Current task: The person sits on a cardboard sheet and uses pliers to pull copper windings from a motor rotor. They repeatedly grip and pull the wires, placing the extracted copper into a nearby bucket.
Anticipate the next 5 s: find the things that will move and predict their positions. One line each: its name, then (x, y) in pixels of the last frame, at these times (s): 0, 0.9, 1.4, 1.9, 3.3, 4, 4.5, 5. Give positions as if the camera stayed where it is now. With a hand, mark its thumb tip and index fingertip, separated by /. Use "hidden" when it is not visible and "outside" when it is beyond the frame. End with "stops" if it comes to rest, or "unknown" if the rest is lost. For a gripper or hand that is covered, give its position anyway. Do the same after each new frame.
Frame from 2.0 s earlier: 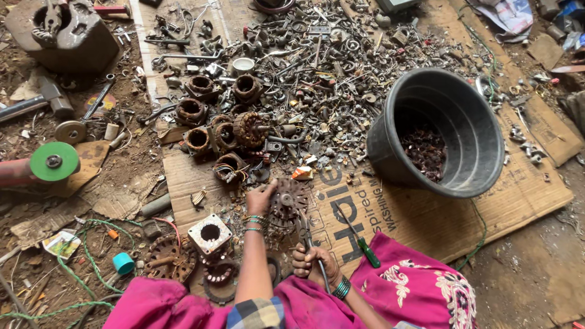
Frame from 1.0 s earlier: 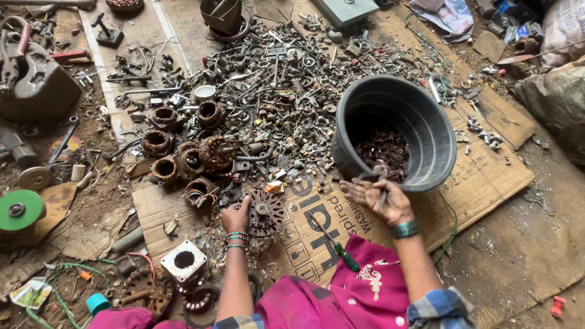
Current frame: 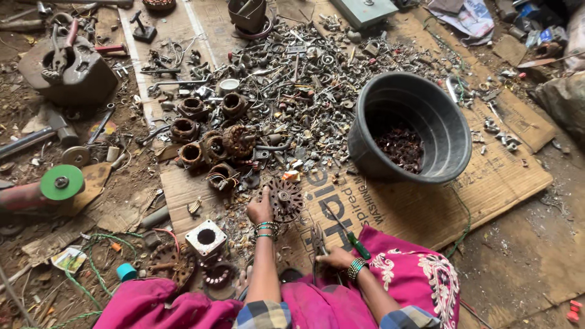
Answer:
round slotted motor rotor: (283, 200) (291, 202) (296, 202) (296, 202) (288, 203) (282, 207) (286, 205) (293, 201)
green-handled screwdriver: (350, 237) (341, 228) (337, 235) (333, 233) (324, 243) (308, 247) (317, 245) (325, 247)
left hand: (268, 184)/(264, 203) (281, 189)/(266, 190) (286, 189)/(272, 190) (286, 190)/(273, 189) (272, 189)/(265, 189) (266, 190)/(260, 193) (270, 190)/(265, 192) (276, 188)/(268, 189)
right hand: (312, 258)/(320, 258) (345, 238)/(346, 226) (346, 248)/(342, 236) (349, 244)/(338, 234) (323, 250)/(328, 241) (308, 255)/(311, 248) (316, 253)/(317, 247) (327, 257)/(329, 241)

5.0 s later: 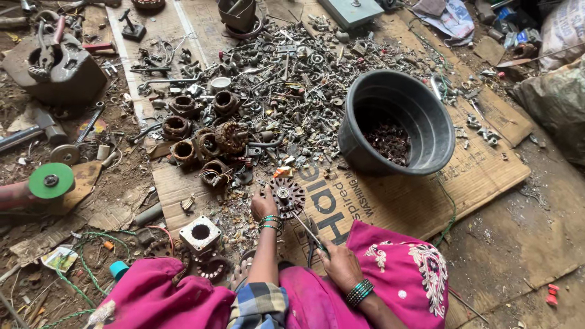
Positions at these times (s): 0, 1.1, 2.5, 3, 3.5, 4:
right hand: (319, 250)/(321, 235) (317, 246)/(319, 234) (316, 250)/(315, 238) (312, 245)/(313, 234) (313, 241)/(310, 248) (302, 246)/(309, 242)

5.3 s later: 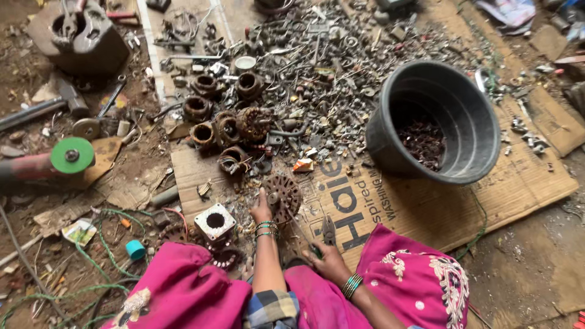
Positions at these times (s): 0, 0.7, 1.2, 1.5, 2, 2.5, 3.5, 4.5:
round slotted motor rotor: (281, 198) (279, 193) (295, 196) (300, 195) (303, 194) (307, 194) (317, 200) (321, 202)
dark metal pliers: (329, 235) (329, 235) (331, 244) (334, 238) (365, 228) (343, 235) (338, 230) (341, 238)
green-handled screwdriver: (311, 245) (371, 229) (364, 241) stops
left hand: (262, 182)/(263, 191) (258, 178)/(266, 194) (279, 179)/(276, 195) (284, 179)/(275, 189) (289, 177)/(275, 183) (292, 178)/(280, 185) (306, 183)/(295, 189) (309, 183)/(299, 190)
right hand: (304, 252)/(306, 244) (359, 228)/(367, 221) (313, 251)/(331, 252) (320, 241)/(329, 244) (367, 225)/(367, 228) (352, 226)/(359, 234) (351, 232)/(357, 240) (353, 256)/(352, 258)

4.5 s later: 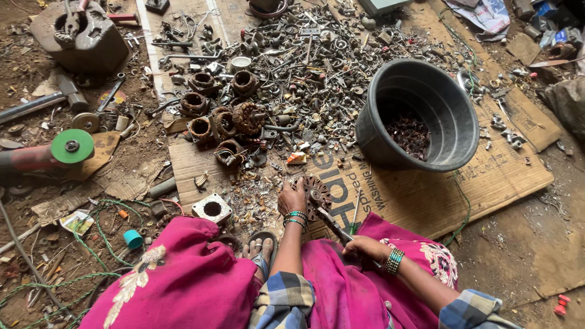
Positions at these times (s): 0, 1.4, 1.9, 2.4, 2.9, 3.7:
round slotted motor rotor: (314, 197) (306, 193) (303, 199) (282, 199) (294, 197) (299, 196)
dark metal pliers: (333, 225) (325, 218) (323, 228) (300, 230) (316, 231) (311, 225)
left hand: (302, 179)/(292, 186) (294, 174)/(285, 185) (293, 177)/(278, 182) (266, 179)/(267, 196) (281, 178)/(275, 190) (283, 179)/(276, 185)
right hand: (344, 248)/(344, 251) (344, 234)/(346, 232) (338, 244)/(334, 241) (313, 252)/(307, 250) (329, 253)/(319, 247) (313, 242)/(314, 247)

